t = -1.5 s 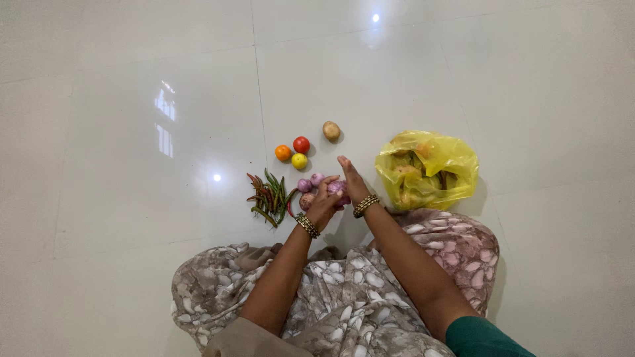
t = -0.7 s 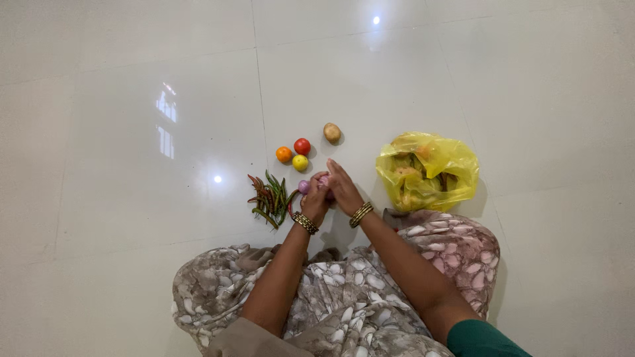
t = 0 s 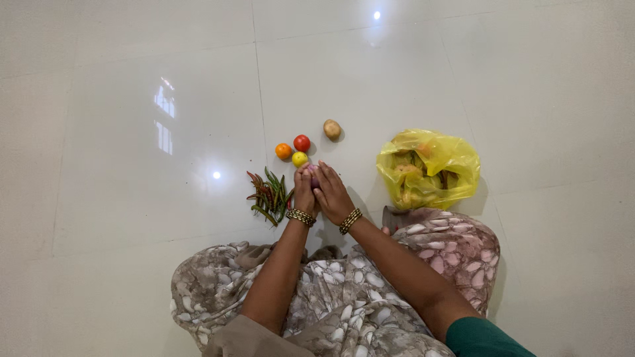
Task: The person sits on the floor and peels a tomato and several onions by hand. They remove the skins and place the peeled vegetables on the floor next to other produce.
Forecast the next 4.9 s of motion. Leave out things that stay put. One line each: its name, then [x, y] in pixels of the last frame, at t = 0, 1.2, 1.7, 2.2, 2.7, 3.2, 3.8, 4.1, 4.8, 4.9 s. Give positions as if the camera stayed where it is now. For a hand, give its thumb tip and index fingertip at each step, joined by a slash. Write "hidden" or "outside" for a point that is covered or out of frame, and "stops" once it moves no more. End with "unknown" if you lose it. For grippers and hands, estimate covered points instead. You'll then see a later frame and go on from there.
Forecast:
large purple onion: [313, 177] [324, 182] [318, 178] [319, 180] [310, 175] [324, 183] [321, 181] [338, 187] [313, 175] [322, 179]
left hand: [304, 170]/[309, 164] [326, 179]/[327, 171] [312, 175]/[318, 168] [312, 176]/[326, 173] [307, 171]/[311, 166] [325, 181]/[328, 173] [325, 180]/[321, 169] [339, 189]/[338, 176] [314, 173]/[314, 166] [326, 179]/[324, 167]
right hand: [315, 190]/[316, 166] [325, 178]/[326, 162] [322, 179]/[322, 166] [323, 182]/[320, 167] [310, 196]/[316, 167] [333, 173]/[338, 157] [322, 182]/[324, 163] [354, 158]/[342, 154] [313, 190]/[322, 162] [324, 181]/[328, 159]

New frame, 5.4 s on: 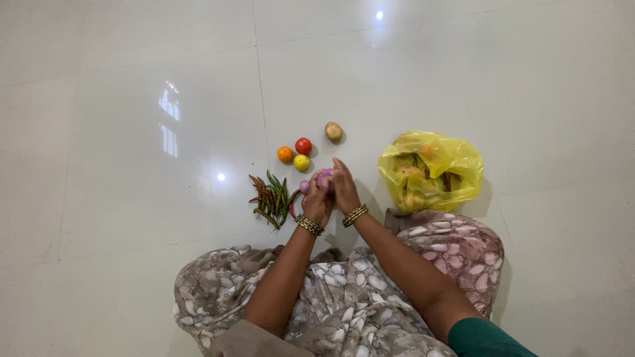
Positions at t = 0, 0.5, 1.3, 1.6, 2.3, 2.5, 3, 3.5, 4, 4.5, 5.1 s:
large purple onion: [324, 179] [329, 183] [316, 188] [312, 186] [289, 179] [293, 183] [306, 177] [318, 177] [329, 182] [313, 178] [338, 186]
left hand: [325, 179]/[324, 170] [327, 181]/[328, 172] [309, 182]/[315, 178] [299, 177]/[304, 175] [274, 167]/[279, 162] [282, 175]/[283, 168] [298, 167]/[302, 163] [315, 171]/[316, 166] [331, 179]/[333, 172] [309, 172]/[312, 168] [337, 187]/[339, 174]
right hand: [336, 172]/[336, 158] [336, 177]/[335, 163] [320, 205]/[317, 180] [323, 216]/[330, 197] [336, 245]/[336, 238] [328, 245]/[325, 240] [335, 198]/[332, 198] [324, 178]/[328, 159] [337, 168]/[337, 154] [309, 196]/[318, 164] [352, 164]/[344, 156]

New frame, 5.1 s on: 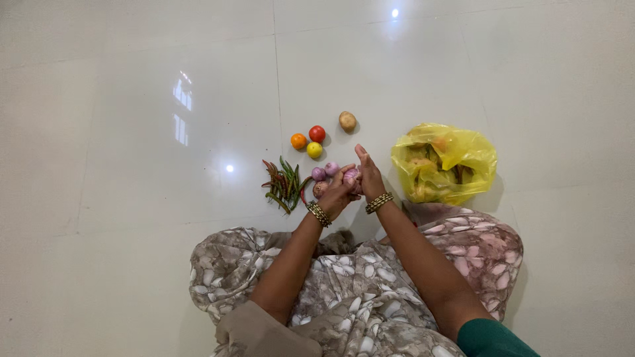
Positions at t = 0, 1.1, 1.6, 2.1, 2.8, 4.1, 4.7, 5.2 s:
large purple onion: [351, 178] [347, 177] [327, 171] [350, 183] [344, 183] [332, 174] [354, 187] [332, 175]
left hand: [351, 179]/[352, 166] [347, 175]/[346, 166] [321, 166]/[324, 162] [348, 179]/[347, 170] [341, 176]/[345, 173] [330, 168]/[331, 165] [352, 184]/[353, 175] [327, 170]/[327, 167]
right hand: [367, 156]/[358, 148] [361, 157]/[353, 149] [328, 186]/[333, 160] [362, 160]/[355, 151] [351, 168]/[348, 158] [335, 182]/[340, 160] [367, 159]/[353, 157] [336, 177]/[338, 165]

